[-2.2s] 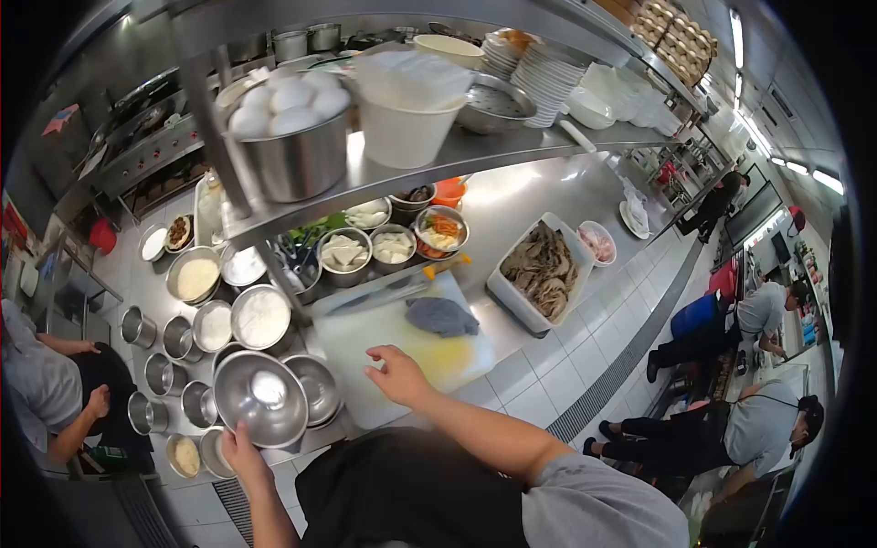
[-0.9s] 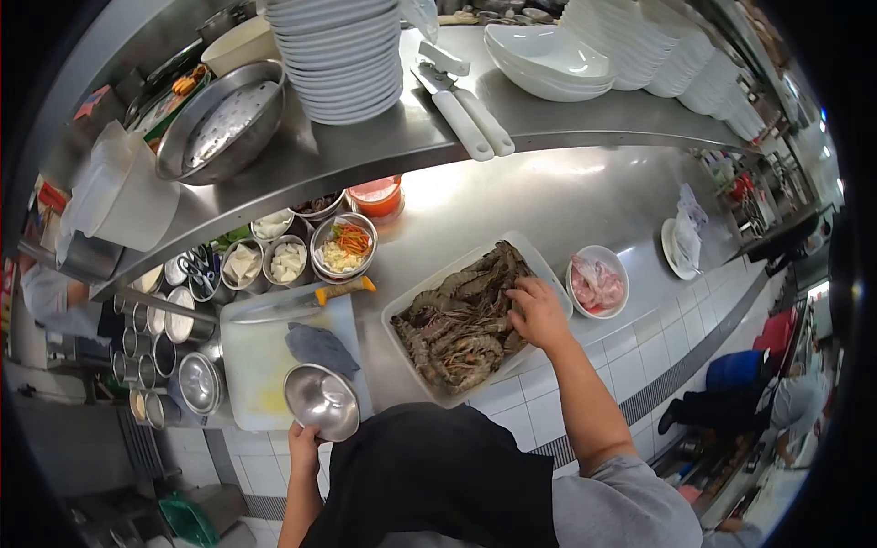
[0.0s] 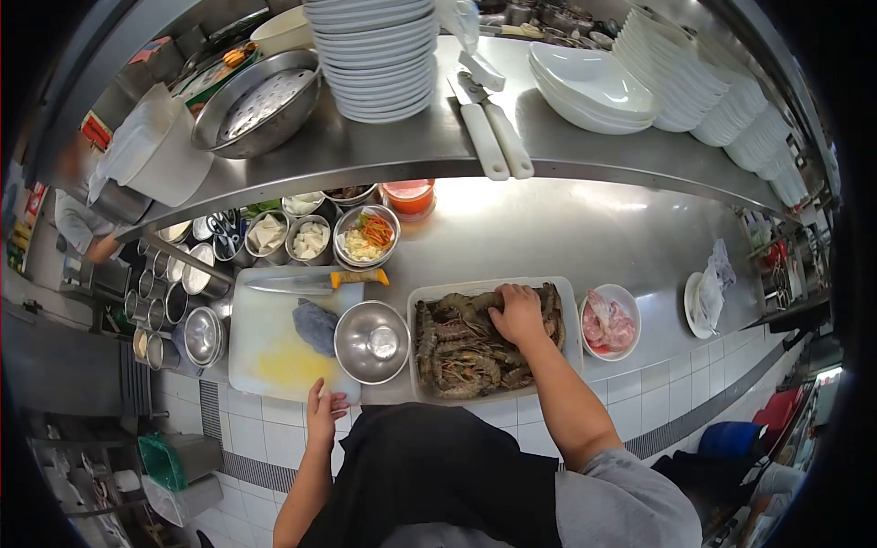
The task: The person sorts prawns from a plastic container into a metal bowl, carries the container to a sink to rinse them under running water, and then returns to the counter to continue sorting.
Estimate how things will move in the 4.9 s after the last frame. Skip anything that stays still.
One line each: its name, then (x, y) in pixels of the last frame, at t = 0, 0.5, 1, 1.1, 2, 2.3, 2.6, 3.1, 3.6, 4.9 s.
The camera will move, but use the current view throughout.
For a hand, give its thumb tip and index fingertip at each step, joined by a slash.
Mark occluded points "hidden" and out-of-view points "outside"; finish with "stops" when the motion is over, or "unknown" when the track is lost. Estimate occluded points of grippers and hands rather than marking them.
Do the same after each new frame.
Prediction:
left hand: (326, 391)/(322, 380) (317, 465)/(317, 462) unknown
right hand: (496, 308)/(501, 291) (519, 309)/(525, 296) unknown

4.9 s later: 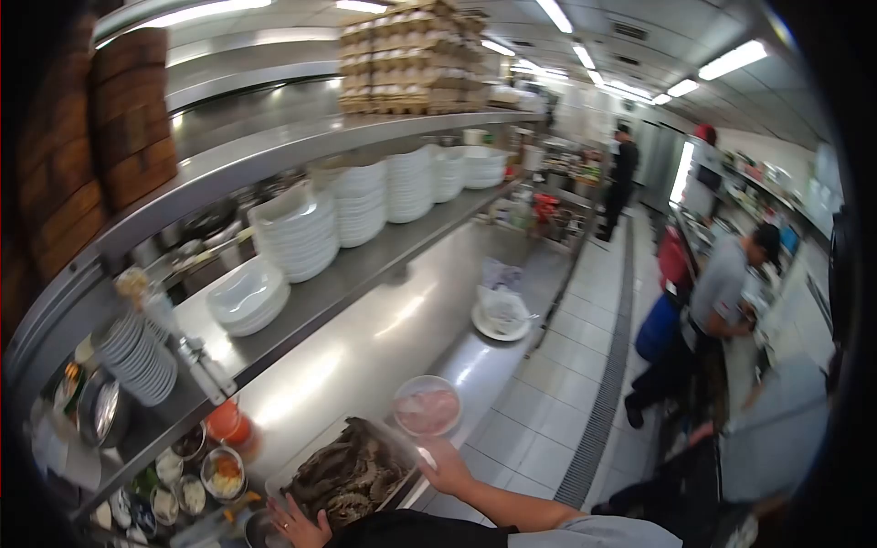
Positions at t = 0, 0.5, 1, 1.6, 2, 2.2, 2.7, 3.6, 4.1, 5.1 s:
raw tiger prawn: hidden hidden hidden (363, 461) (348, 442) (319, 433) (264, 501) (247, 525) (270, 529) (267, 536)
left hand: (321, 511)/(286, 493) (328, 513)/(303, 488) (330, 512)/(312, 490) (362, 490)/(359, 475) (352, 461)/(346, 447) (320, 454)/(312, 447) (278, 518)/(266, 512) (261, 537)/(243, 528) (267, 540)/(255, 531) outside
right hand: (420, 464)/(421, 439) outside outside/(497, 547) (407, 439)/(398, 424) (399, 440)/(388, 427) (395, 456)/(381, 451) (385, 460)/(373, 463) (363, 427)/(358, 425) (380, 430)/(378, 427) (290, 461)/(291, 456)

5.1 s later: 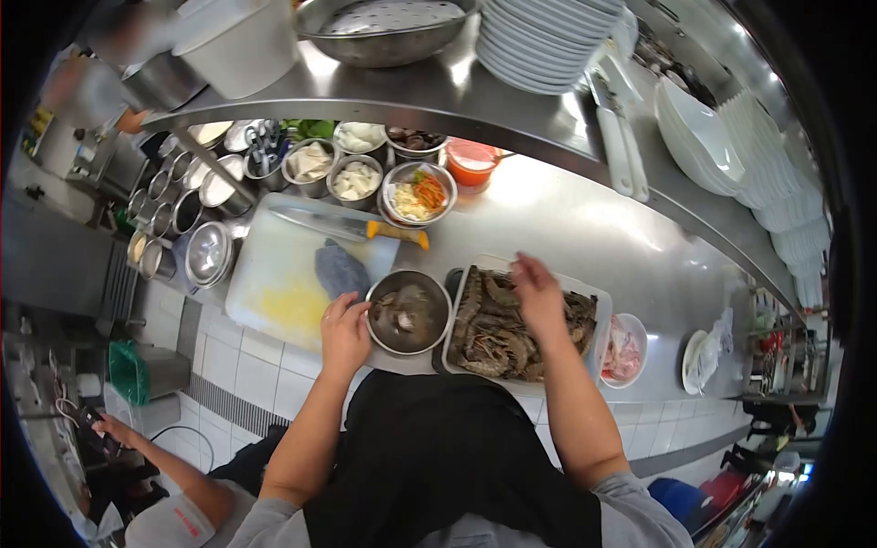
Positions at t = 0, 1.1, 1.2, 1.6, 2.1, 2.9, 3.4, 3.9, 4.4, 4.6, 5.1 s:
large raw tiger prawn: hidden (554, 286) (548, 291) (504, 301) (494, 336) (521, 306) (567, 300) hidden hidden hidden hidden
raw tiger prawn: hidden hidden hidden hidden hidden hidden hidden (545, 320) (550, 314) (524, 312) (540, 298)
left hand: (364, 318)/(368, 307) (408, 338)/(408, 317) (448, 338)/(449, 314) (491, 320)/(495, 296) (477, 343)/(485, 317) (465, 331)/(464, 314) (460, 332)/(465, 318) (476, 323)/(462, 305) (505, 323)/(495, 310) (510, 313)/(514, 309) (459, 291)/(456, 270)
right hand: (518, 270)/(518, 262) (578, 321)/(572, 307) (565, 331)/(562, 312) (519, 352)/(522, 335) (503, 349)/(506, 324) (538, 320)/(539, 309) (507, 371)/(496, 355) (562, 338)/(561, 329) (582, 326)/(587, 305) (543, 324)/(544, 300) (570, 310)/(568, 296)

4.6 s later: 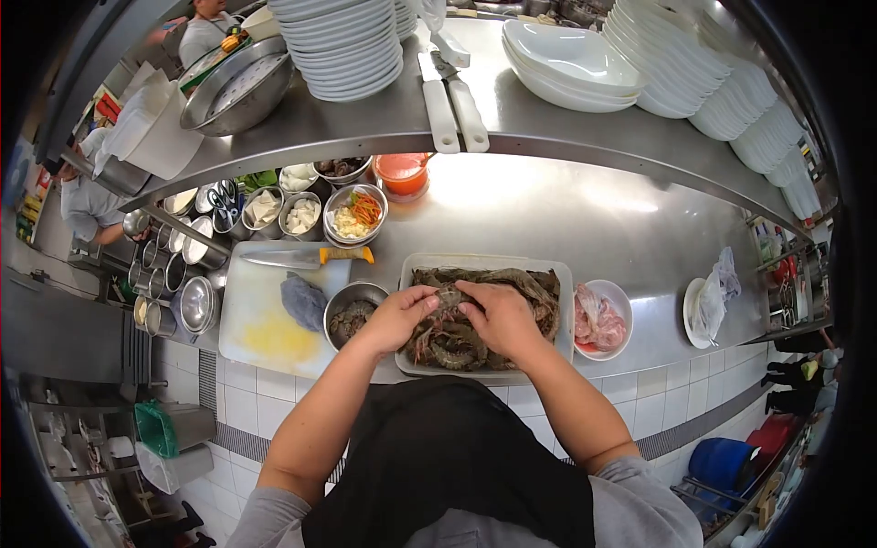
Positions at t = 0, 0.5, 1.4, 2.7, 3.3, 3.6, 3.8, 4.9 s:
raw tiger prawn: (447, 299) (470, 282) hidden hidden hidden hidden hidden hidden
raw tiger prawn: hidden hidden (503, 303) (466, 305) (363, 322) hidden hidden hidden
left hand: (434, 302)/(443, 299) (387, 292)/(385, 274) (424, 337)/(428, 318) (453, 311)/(457, 300) (328, 342)/(321, 327) (366, 324)/(356, 303) (419, 282)/(400, 254) (431, 282)/(406, 254)
right hand: (465, 306)/(462, 283) (503, 288)/(502, 274) (494, 324)/(496, 310) (476, 313)/(476, 294) (548, 325)/(562, 300) (547, 324)/(571, 296) (560, 292)/(577, 267) (562, 285)/(569, 269)

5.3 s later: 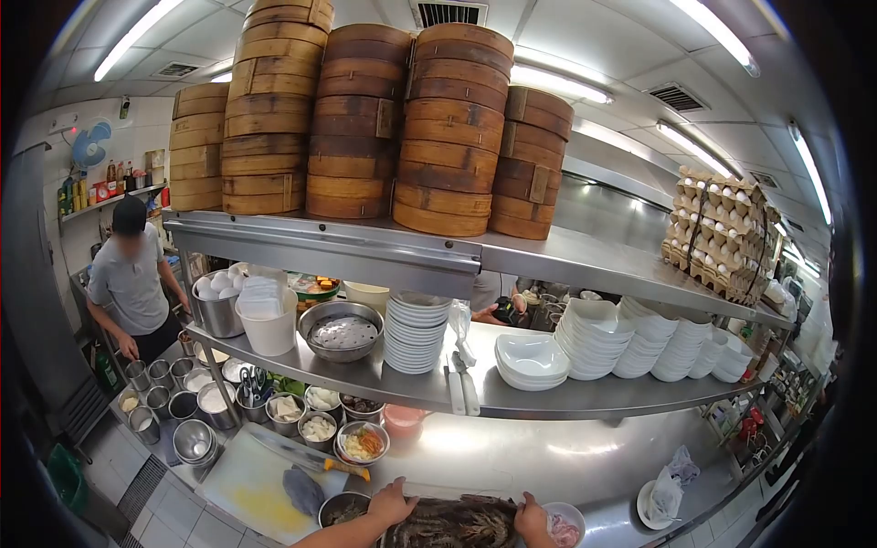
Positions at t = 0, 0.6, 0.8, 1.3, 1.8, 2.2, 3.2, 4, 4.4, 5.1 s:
left hand: (417, 499)/(400, 478) (415, 500)/(399, 479) (414, 500)/(399, 479) (414, 500)/(399, 479) (413, 496)/(398, 476) (405, 492)/(401, 477) (419, 542)/(415, 530) (416, 525)/(419, 506) (378, 519)/(376, 505) (402, 524)/(393, 514)
right hand: (520, 505)/(527, 494) (520, 503)/(526, 494) (520, 504)/(526, 496) (519, 504)/(528, 494) (518, 504)/(528, 491) (519, 502)/(526, 493) (520, 501)/(526, 494) (430, 522)/(427, 507) (443, 510)/(445, 497) (444, 529)/(443, 514)

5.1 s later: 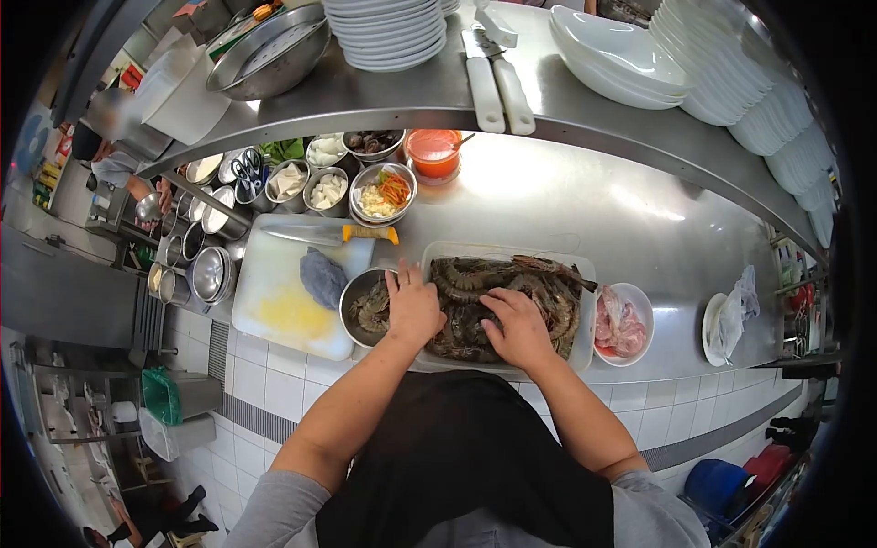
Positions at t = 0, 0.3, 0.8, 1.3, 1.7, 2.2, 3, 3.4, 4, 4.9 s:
white plastic container of prawns: (504, 310) (504, 310) (504, 310) (504, 310) (504, 310) (504, 310) (508, 308) (504, 311) (508, 308) (207, 355)
raw tiger prawn: hidden (442, 304) (372, 295) (380, 304) (380, 304) (380, 304) (380, 304) (380, 304) hidden hidden
left hand: (437, 309)/(426, 294) (436, 316)/(428, 301) (353, 298)/(349, 285) (351, 322)/(345, 307) (351, 324)/(346, 309) (352, 332)/(346, 317) (452, 333)/(455, 322) (456, 330)/(462, 320) (422, 294)/(413, 291) (124, 410)/(119, 408)
right hand: (488, 323)/(487, 298) (463, 311)/(461, 284) (466, 278)/(466, 261) (441, 312)/(431, 302) (441, 311)/(429, 295) (443, 312)/(434, 295) (528, 346)/(528, 337) (538, 344)/(541, 333) (599, 329)/(598, 322) (223, 409)/(221, 410)

